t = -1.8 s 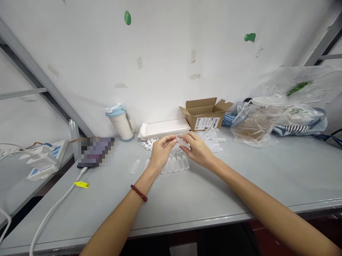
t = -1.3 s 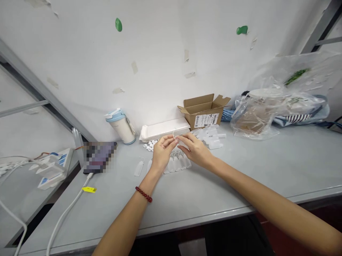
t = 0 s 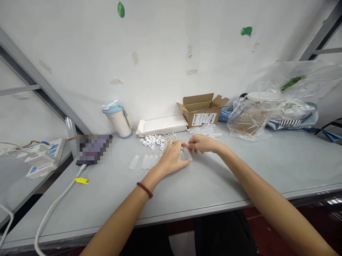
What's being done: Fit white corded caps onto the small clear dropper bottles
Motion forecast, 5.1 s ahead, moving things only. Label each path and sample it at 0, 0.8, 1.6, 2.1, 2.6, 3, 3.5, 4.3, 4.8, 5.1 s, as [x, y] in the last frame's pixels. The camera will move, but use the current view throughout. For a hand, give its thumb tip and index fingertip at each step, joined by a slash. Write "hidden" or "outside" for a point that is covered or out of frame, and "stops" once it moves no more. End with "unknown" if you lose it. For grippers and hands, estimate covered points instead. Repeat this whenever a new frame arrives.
white corded cap: hidden hidden hidden hidden [170, 134] [171, 134] [177, 135] [181, 140] [180, 143] [173, 140]
left hand: [189, 160]/[187, 149] [189, 163]/[189, 152] [160, 149]/[169, 150] [160, 151]/[169, 153] [159, 142]/[171, 137] [161, 141]/[172, 137] [169, 142]/[177, 138] [182, 145]/[183, 140] [183, 145]/[183, 146] [176, 138]/[175, 141]
right hand: [187, 148]/[192, 153] [189, 148]/[190, 154] [187, 151]/[189, 154] [186, 154]/[192, 157] [187, 151]/[192, 155] [184, 153]/[193, 157] [187, 140]/[188, 141] [178, 139]/[181, 137] [182, 136]/[183, 138] [204, 129]/[198, 128]

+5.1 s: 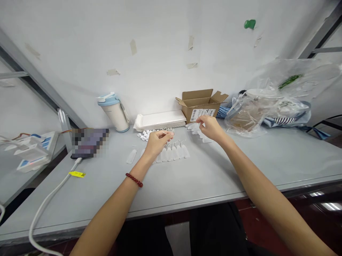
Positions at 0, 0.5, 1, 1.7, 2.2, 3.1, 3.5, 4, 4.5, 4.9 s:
small clear dropper bottle: hidden hidden [189, 125] [177, 135] [175, 136] [176, 134] [179, 132] [186, 139] [192, 150] [191, 150]
white corded cap: [172, 134] [175, 136] [172, 133] [172, 134] [173, 133] [173, 131] [175, 127] [183, 133] hidden hidden
left hand: [174, 132]/[174, 136] [179, 135]/[177, 137] [173, 129]/[173, 134] [175, 131]/[174, 134] [176, 131]/[175, 133] [177, 132]/[178, 136] [174, 135]/[175, 130] [189, 144]/[188, 132] [194, 155]/[193, 148] [194, 157]/[191, 148]
right hand: [202, 125]/[196, 124] [198, 134]/[200, 127] [189, 128]/[190, 122] [176, 140]/[176, 133] [175, 139]/[174, 131] [175, 136]/[174, 133] [178, 131]/[180, 132] [183, 136]/[187, 138] [190, 148]/[195, 151] [191, 148]/[193, 152]

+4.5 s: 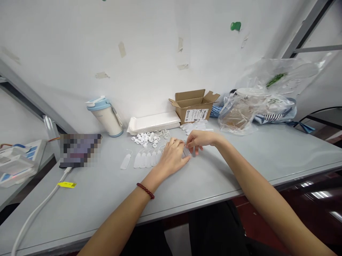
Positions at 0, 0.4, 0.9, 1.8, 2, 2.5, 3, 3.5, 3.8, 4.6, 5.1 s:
small clear dropper bottle: hidden hidden hidden hidden hidden [189, 128] [172, 135] stops
white corded cap: hidden hidden hidden hidden hidden [159, 134] [163, 137] [163, 137] [163, 137] [166, 130] [167, 129]
left hand: [190, 156]/[188, 149] [190, 157]/[186, 149] [191, 158]/[185, 148] [152, 140]/[156, 139] [150, 137]/[156, 133] [162, 136]/[160, 131] [166, 134]/[166, 133] stops
right hand: [185, 149]/[190, 152] [186, 149]/[188, 153] [186, 150]/[189, 152] [191, 130]/[187, 126] [193, 132]/[189, 128] [196, 133]/[190, 132] [176, 138]/[172, 135] [172, 139]/[169, 136] [172, 140]/[163, 131] [171, 139]/[167, 132] [171, 136]/[167, 133]

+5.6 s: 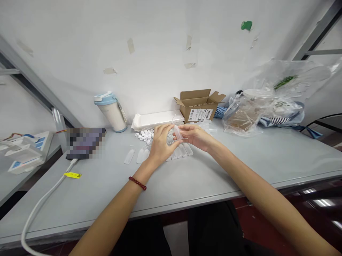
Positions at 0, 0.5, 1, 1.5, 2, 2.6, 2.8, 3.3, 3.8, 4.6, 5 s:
small clear dropper bottle: [177, 132] [185, 140] [189, 142] [188, 141] [188, 142] [194, 148] stops
white corded cap: [174, 125] [182, 134] [184, 135] hidden hidden hidden hidden hidden [188, 141] stops
left hand: [180, 140]/[176, 126] [188, 147]/[186, 135] [189, 148]/[187, 135] [190, 146]/[189, 133] [192, 148]/[192, 131] [195, 153]/[193, 141] [194, 153]/[193, 142] [194, 153]/[193, 143] [180, 136]/[181, 133] [165, 137]/[172, 133] [165, 142]/[173, 140]
right hand: [179, 132]/[174, 130] [182, 139]/[182, 141] [187, 139]/[184, 136] [187, 139]/[185, 139] [189, 140]/[186, 139] [193, 146]/[191, 145] [193, 146]/[192, 146] [193, 147]/[192, 147] [192, 145]/[193, 147] [193, 143]/[195, 144] [203, 138]/[200, 136]

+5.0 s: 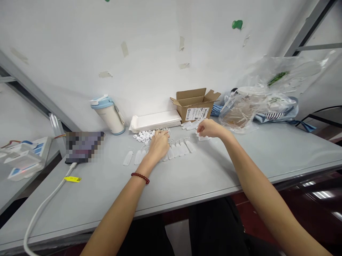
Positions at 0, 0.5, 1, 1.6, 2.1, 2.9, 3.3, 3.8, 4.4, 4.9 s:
small clear dropper bottle: hidden [200, 135] [189, 129] [175, 129] [172, 132] [173, 133] [172, 132] [173, 130] [181, 133] [195, 145]
white corded cap: hidden [167, 130] [171, 130] [167, 130] [167, 129] [168, 127] [167, 127] [169, 128] [179, 128] [184, 134]
left hand: [163, 142]/[171, 140] [163, 141]/[170, 138] [173, 135]/[178, 135] [167, 130]/[167, 130] [168, 131]/[167, 129] [169, 131]/[169, 130] [172, 130]/[169, 128] [169, 131]/[165, 127] [185, 138]/[182, 127] [199, 150]/[198, 138]
right hand: [200, 136]/[198, 135] [205, 139]/[199, 135] [193, 133]/[189, 130] [178, 130]/[182, 127] [172, 135]/[178, 132] [171, 139]/[171, 130] [170, 136]/[172, 129] [171, 132]/[175, 128] [178, 131]/[182, 130] [194, 145]/[199, 145]

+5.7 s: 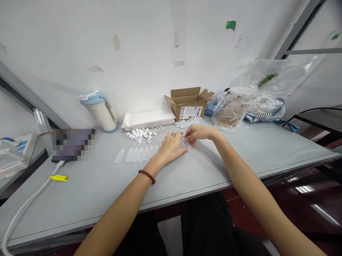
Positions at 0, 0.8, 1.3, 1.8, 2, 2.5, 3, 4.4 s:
small clear dropper bottle: hidden [195, 132] [194, 132] [191, 130] [186, 127] [173, 129] stops
white corded cap: hidden hidden hidden hidden [163, 124] [168, 126] stops
left hand: [188, 150]/[185, 135] [158, 131]/[163, 130] [160, 135]/[165, 132] [159, 135]/[164, 130] [158, 131]/[165, 124] [167, 125]/[166, 123] [169, 126]/[169, 126] [174, 129]/[172, 130]
right hand: [184, 143]/[187, 143] [195, 129]/[194, 128] [198, 135]/[195, 133] [194, 133]/[192, 130] [190, 131]/[188, 128] [176, 131]/[174, 127] [174, 132]/[172, 129] [172, 132]/[169, 128]

